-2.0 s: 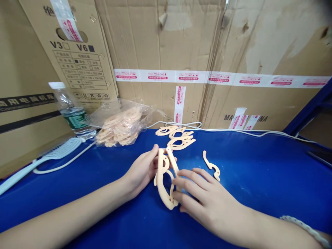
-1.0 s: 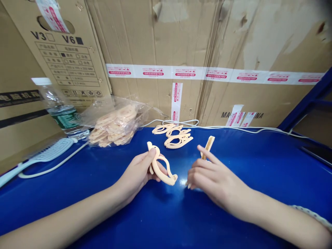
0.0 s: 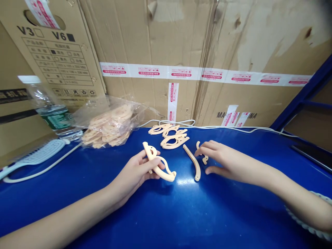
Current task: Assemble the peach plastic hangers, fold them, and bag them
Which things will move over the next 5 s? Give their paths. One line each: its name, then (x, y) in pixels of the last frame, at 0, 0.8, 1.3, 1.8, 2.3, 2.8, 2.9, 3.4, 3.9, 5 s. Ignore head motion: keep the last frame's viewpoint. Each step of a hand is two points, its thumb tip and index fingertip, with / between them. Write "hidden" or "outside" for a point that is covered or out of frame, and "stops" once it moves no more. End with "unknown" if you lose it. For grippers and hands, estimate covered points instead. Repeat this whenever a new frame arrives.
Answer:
peach curved hanger arm: (156, 167) (162, 173) (161, 165) (161, 164) (162, 186) (156, 178) (146, 177) (150, 175) (161, 179) (163, 191)
small peach hanger end clip: (154, 153) (169, 158) (175, 156) (193, 173) (193, 199) (196, 168) (210, 149) (206, 151) (203, 152) (203, 152)
peach hanger hook: (165, 163) (172, 174) (176, 183) (168, 191) (161, 198) (153, 206) (148, 194) (167, 174) (177, 167) (196, 175)
left hand: (164, 157)/(162, 154) (170, 167)/(174, 159) (168, 166)/(175, 157) (163, 167)/(169, 154) (167, 183)/(169, 180) (167, 168)/(164, 182) (162, 158)/(163, 172) (156, 154)/(157, 156) (166, 162)/(162, 162) (178, 199)/(173, 203)
right hand: (204, 169)/(195, 160) (185, 198)/(170, 192) (187, 186)/(174, 165) (188, 162)/(184, 161) (178, 185)/(178, 201) (193, 171)/(195, 185) (208, 148)/(204, 153) (210, 150)/(201, 154) (184, 201)/(171, 190) (184, 208)/(190, 202)

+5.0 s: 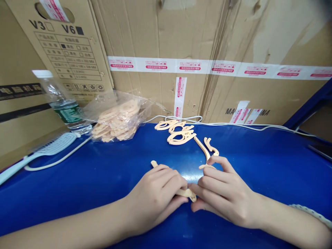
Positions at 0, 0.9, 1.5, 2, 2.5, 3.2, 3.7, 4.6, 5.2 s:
peach curved hanger arm: (172, 185) (170, 183) (169, 181) (163, 171) (169, 160) (167, 157) (167, 158) (166, 149) (166, 149)
peach hanger hook: (206, 172) (203, 177) (202, 176) (203, 176) (194, 155) (193, 151) stops
peach curved hanger arm: (179, 142) (179, 142) (179, 142) (179, 142) (179, 142) (179, 142) (179, 142) (182, 139) (191, 153)
peach curved hanger arm: hidden hidden hidden hidden hidden hidden hidden (186, 130) (194, 136)
small peach hanger end clip: hidden hidden hidden hidden hidden hidden hidden (194, 131) (216, 140)
small peach hanger end clip: hidden hidden hidden hidden hidden hidden hidden (193, 136) (214, 147)
left hand: (187, 194)/(183, 197) (182, 195)/(178, 203) (180, 192)/(178, 201) (184, 191)/(182, 199) (175, 175)/(178, 182) (170, 168)/(176, 174) (166, 160)/(174, 163) (186, 138)/(187, 132) (191, 152)/(196, 148)
right hand: (194, 202)/(199, 197) (191, 213)/(190, 201) (189, 210)/(188, 199) (191, 195)/(190, 190) (195, 167)/(190, 168) (199, 161)/(190, 163) (211, 150)/(198, 149) (231, 133)/(223, 134) (218, 156)/(207, 125)

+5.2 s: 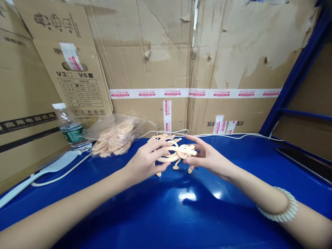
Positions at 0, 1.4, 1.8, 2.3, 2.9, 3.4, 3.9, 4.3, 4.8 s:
peach curved hanger arm: (169, 159) (158, 175) (147, 170) (144, 171) (153, 178) (150, 196) (151, 202) (148, 190) (135, 184)
peach curved hanger arm: (170, 147) (170, 188) (172, 182) (174, 179) (157, 189) (152, 220) (154, 225) (147, 200) (150, 188)
small peach hanger end clip: (186, 148) (171, 169) (177, 166) (178, 149) (180, 156) (185, 186) (185, 208) (195, 165) (202, 159)
small peach hanger end clip: (185, 154) (167, 169) (153, 156) (150, 155) (165, 171) hidden hidden hidden (148, 173)
peach hanger hook: (169, 153) (164, 185) (160, 173) (158, 171) (157, 185) (150, 212) (150, 218) (145, 206) (140, 193)
left hand: (168, 158)/(171, 155) (160, 177)/(168, 170) (156, 164)/(158, 162) (154, 162)/(155, 166) (162, 172)/(169, 179) (166, 188)/(167, 197) (165, 191)/(161, 205) (162, 174)/(166, 186) (159, 171)/(163, 166)
right hand: (184, 159)/(182, 137) (167, 180)/(170, 172) (172, 172)/(178, 172) (181, 155)/(189, 160) (171, 174)/(177, 171) (173, 183)/(169, 188) (178, 198)/(176, 203) (186, 163)/(178, 167) (198, 160)/(196, 149)

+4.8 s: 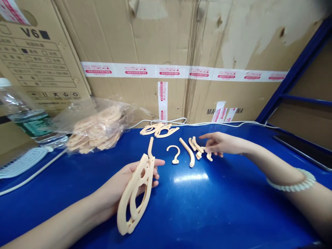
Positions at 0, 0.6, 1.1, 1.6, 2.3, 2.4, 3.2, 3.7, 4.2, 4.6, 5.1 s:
peach curved hanger arm: (126, 194) (137, 200) (142, 199) (151, 187) (145, 183) (144, 181) (142, 179) (141, 176) stops
peach curved hanger arm: (147, 195) (161, 191) (158, 183) (165, 177) (177, 171) (177, 168) (187, 167) (198, 146) (185, 150) (184, 153) (185, 150)
small peach hanger end clip: (206, 151) (203, 148) (195, 141) stops
small peach hanger end clip: (143, 174) (145, 174) (148, 177) (159, 166) (146, 162) (144, 162) (140, 161) (136, 159) stops
peach hanger hook: (134, 204) (146, 200) (152, 199) (163, 184) (164, 175) (164, 172) (164, 168) (158, 164) stops
left hand: (158, 171)/(162, 164) (154, 173)/(159, 160) (148, 157)/(157, 158) (165, 186)/(168, 184) (159, 169)/(161, 176) (158, 168)/(159, 172) (152, 165)/(156, 172) (145, 161)/(148, 166) (145, 160)/(150, 164) stops
right hand: (201, 153)/(196, 139) (203, 146)/(201, 146) (170, 217)/(162, 216) (173, 200)/(170, 202) (177, 190)/(171, 190) (178, 186)/(174, 189) (181, 181)/(181, 190) (193, 151)/(193, 155) (189, 160)/(184, 168) (191, 160)/(184, 165) (182, 167)/(181, 165)

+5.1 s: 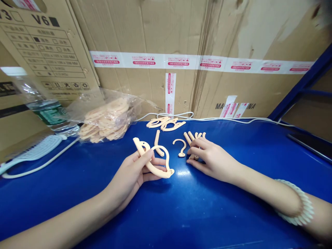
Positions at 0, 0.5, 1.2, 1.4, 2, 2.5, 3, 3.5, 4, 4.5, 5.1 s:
peach curved hanger arm: (149, 164) (151, 165) (151, 166) (154, 167) (161, 167) (161, 163) (161, 163) (159, 180) (159, 182) (158, 183) (153, 178)
small peach hanger end clip: (145, 148) (147, 148) (149, 148) (154, 150) (167, 150) (179, 156) (195, 169) (195, 188) (189, 179) stops
peach hanger hook: (166, 154) (167, 155) (169, 158) (172, 160) (182, 179) (184, 186) (162, 197) (157, 205) (156, 210) (157, 213) (154, 212)
left hand: (155, 151)/(159, 155) (156, 152)/(160, 158) (159, 153)/(163, 160) (163, 166)/(166, 161) (169, 163)/(170, 164) (167, 164)/(172, 165) (162, 164)/(170, 156) (171, 181)/(170, 173) (171, 184)/(168, 177) (171, 186)/(166, 181) (165, 170)/(169, 174)
right hand: (189, 160)/(188, 158) (195, 158)/(191, 158) (198, 157)/(195, 160) (196, 158)/(184, 151) (189, 180)/(176, 176) (190, 165)/(181, 155) (186, 160)/(186, 165) (181, 179)/(179, 191) (181, 183)/(192, 200) (187, 184)/(190, 197) (189, 184)/(180, 184)

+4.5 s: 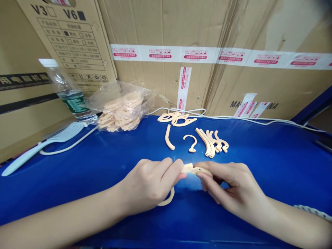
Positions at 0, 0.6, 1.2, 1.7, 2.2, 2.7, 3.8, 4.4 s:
peach curved hanger arm: (171, 172) (166, 167) (159, 172) (165, 166) (169, 167) (174, 167) (167, 174) (169, 173)
small peach hanger end clip: (202, 172) (202, 169) (238, 120) (225, 138) (222, 139) stops
peach hanger hook: (169, 199) (167, 198) (181, 179) (186, 165) (187, 156) (202, 156) (202, 165) (202, 165)
left hand: (184, 176)/(178, 171) (178, 160)/(181, 165) (179, 146)/(174, 154) (175, 142)/(172, 148) (175, 143)/(172, 150) (170, 144)/(163, 130) (186, 182)/(183, 189) (186, 184)/(184, 192)
right hand: (200, 176)/(201, 189) (202, 176)/(192, 176) (233, 125)/(228, 123) (228, 138)/(220, 142) (194, 186)/(181, 169) (194, 184)/(188, 173) (189, 191)/(190, 185) (190, 195)/(189, 188)

